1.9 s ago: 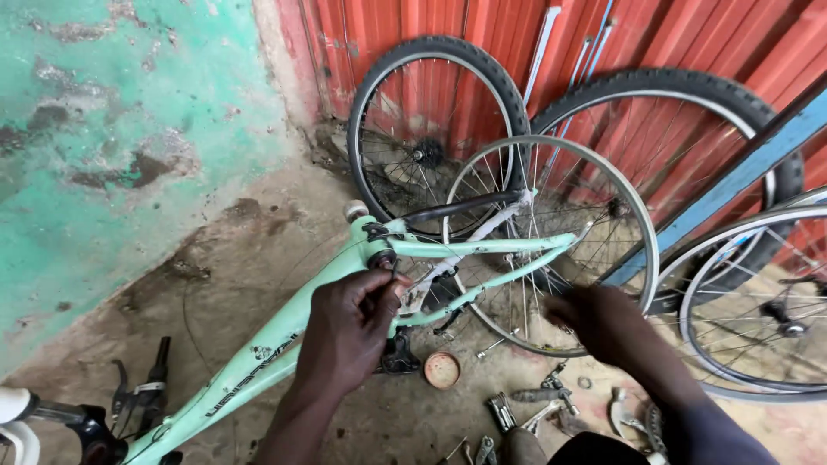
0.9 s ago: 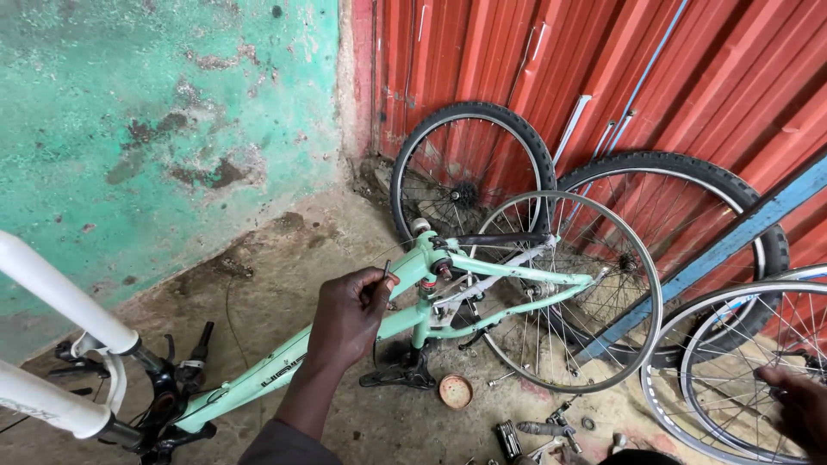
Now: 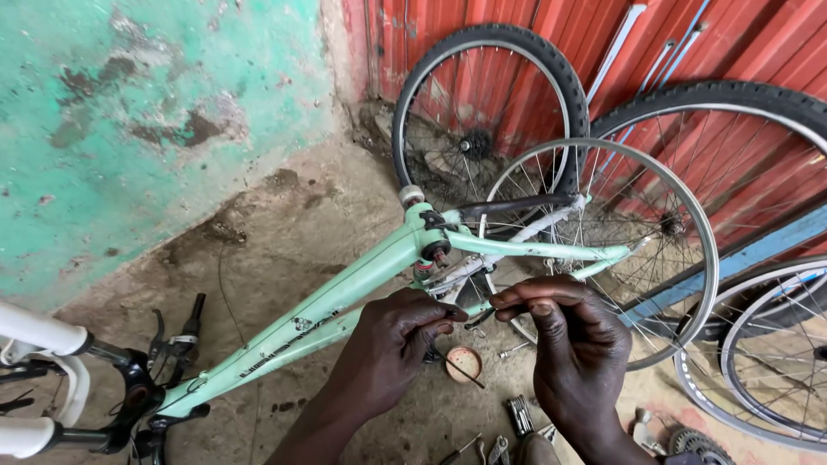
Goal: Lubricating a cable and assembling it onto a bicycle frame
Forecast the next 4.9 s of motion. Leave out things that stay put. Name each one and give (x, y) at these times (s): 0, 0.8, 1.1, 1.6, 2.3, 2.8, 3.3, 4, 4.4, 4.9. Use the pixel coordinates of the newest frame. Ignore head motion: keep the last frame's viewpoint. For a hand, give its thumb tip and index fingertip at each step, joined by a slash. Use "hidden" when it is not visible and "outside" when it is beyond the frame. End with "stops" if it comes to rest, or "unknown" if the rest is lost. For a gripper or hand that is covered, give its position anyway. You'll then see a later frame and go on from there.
black cable housing: (448, 359) (459, 384) (452, 389) (441, 392) (435, 394) (420, 365) (423, 354) (305, 378) (322, 307) (294, 290)
thin steel inner cable: (481, 310) (482, 306) (481, 308) (487, 307) (486, 307) (489, 307) (490, 308) (464, 302) (466, 298) (461, 308)
left hand: (436, 328)/(459, 320) (468, 329)/(481, 347) (469, 336)/(481, 351) (469, 334)/(476, 352) (457, 342)/(473, 349) (458, 341)/(463, 341) (458, 346)/(465, 348) (432, 318)/(440, 305) (434, 314)/(440, 305) (437, 319)/(447, 306)
right hand: (534, 303)/(520, 293) (527, 292)/(513, 284) (531, 288)/(517, 279) (540, 287)/(525, 279) (535, 288)/(523, 280) (531, 290)/(523, 281) (527, 294)/(515, 285) (522, 297)/(510, 287) (522, 294)/(506, 286) (471, 318)/(456, 298)

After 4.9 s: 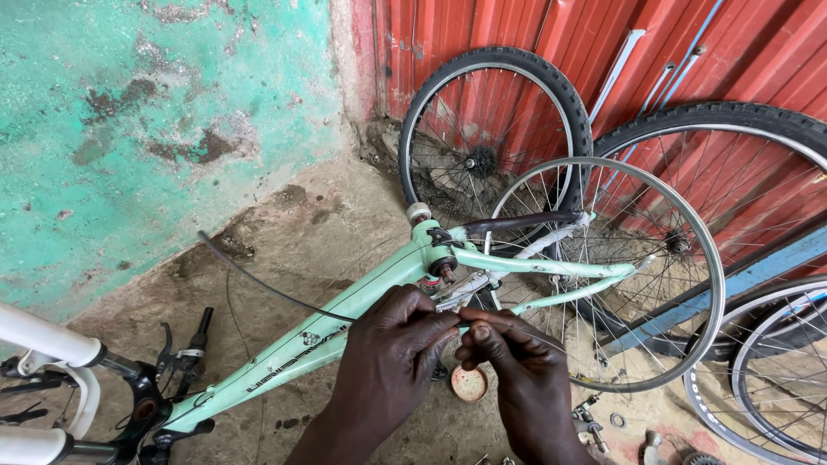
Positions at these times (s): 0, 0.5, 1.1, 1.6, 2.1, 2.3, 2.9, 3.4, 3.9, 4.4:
black cable housing: (304, 304) (277, 290) (305, 296) (311, 298) (301, 303) (311, 301) (319, 313) (457, 344) (331, 332) (336, 328)
thin steel inner cable: (468, 323) (467, 302) (454, 322) (459, 324) (463, 325) (462, 329) (466, 328) (476, 340) (464, 339) (465, 341)
left hand: (443, 333)/(454, 321) (409, 312)/(421, 296) (428, 328)/(433, 335) (427, 328)/(424, 343) (430, 335)/(433, 335) (430, 336)/(436, 338) (439, 335)/(446, 337) (453, 357)/(458, 345) (441, 351)/(451, 342) (437, 352)/(452, 344)
right hand: (477, 333)/(462, 313) (467, 350)/(470, 309) (472, 334)/(470, 330) (476, 335)/(477, 326) (484, 338)/(484, 331) (483, 339)/(485, 335) (483, 340)/(486, 337) (490, 341)/(488, 340) (474, 349)/(476, 348) (473, 349)/(478, 337)

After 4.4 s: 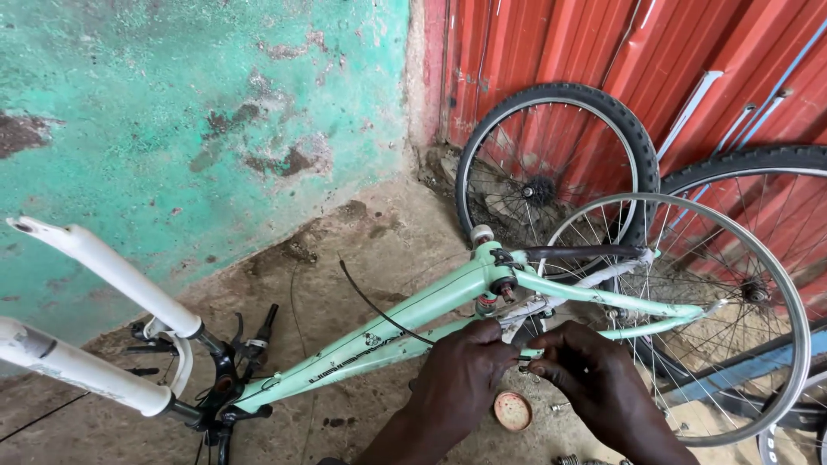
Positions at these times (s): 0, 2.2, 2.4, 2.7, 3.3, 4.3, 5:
black cable housing: (407, 332) hidden (579, 363) (558, 356) (530, 246) (380, 242) (417, 256)
thin steel inner cable: (527, 360) hidden (613, 397) (591, 387) hidden (489, 100) (532, 164)
brown scrap of sandpaper: hidden outside outside outside outside (454, 383) hidden
right hand: (533, 369)/(539, 358) outside outside outside outside (465, 366)/(460, 359) unknown

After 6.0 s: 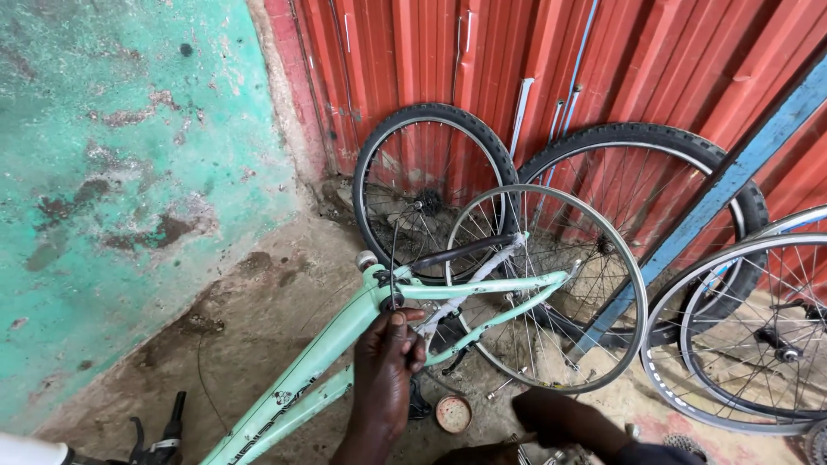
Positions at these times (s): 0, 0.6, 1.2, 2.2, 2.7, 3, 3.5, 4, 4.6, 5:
black cable housing: (393, 287) (459, 301) hidden hidden hidden hidden hidden hidden hidden (597, 354)
thin steel inner cable: hidden hidden (560, 291) (539, 281) (546, 287) (550, 285) (554, 283) (555, 286) (551, 284) hidden
left hand: (401, 315)/(422, 317) (477, 319)/(475, 309) (549, 312)/(551, 308) (506, 283)/(503, 287) (509, 284)/(510, 286) (510, 283)/(516, 285) (516, 287)/(520, 285) (519, 288)/(521, 288) (511, 287)/(513, 291) (546, 329)/(540, 322)

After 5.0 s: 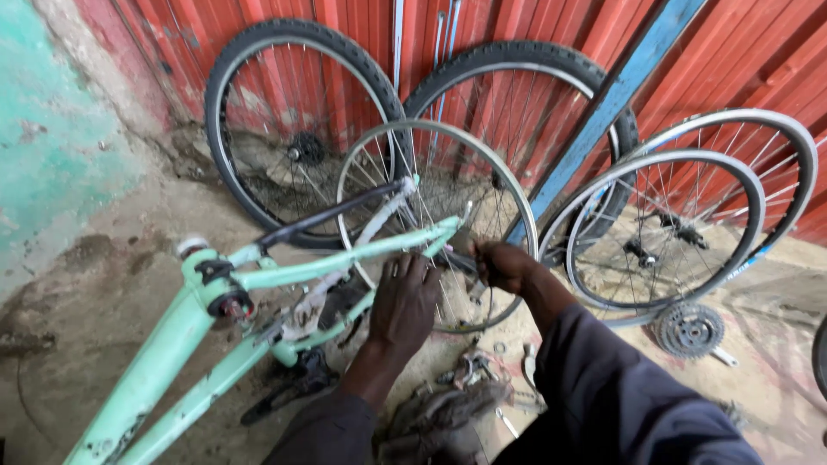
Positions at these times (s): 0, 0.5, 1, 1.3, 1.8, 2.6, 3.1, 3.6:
black cable housing: (490, 300) (479, 316) (473, 310) (476, 312) hidden hidden hidden (463, 307)
left hand: (434, 285)/(427, 277) (461, 355)/(463, 354) (453, 350)/(449, 357) (453, 355)/(451, 362) (416, 344)/(409, 324) (334, 420)/(327, 407) (341, 418)/(339, 399) (352, 396)/(349, 383)
right hand: (480, 243)/(470, 250) (475, 245)/(469, 255) (478, 234)/(469, 244) (479, 235)/(469, 247) (464, 255)/(463, 250) (468, 252)/(481, 249) (464, 251)/(467, 242) (467, 261)/(463, 270)

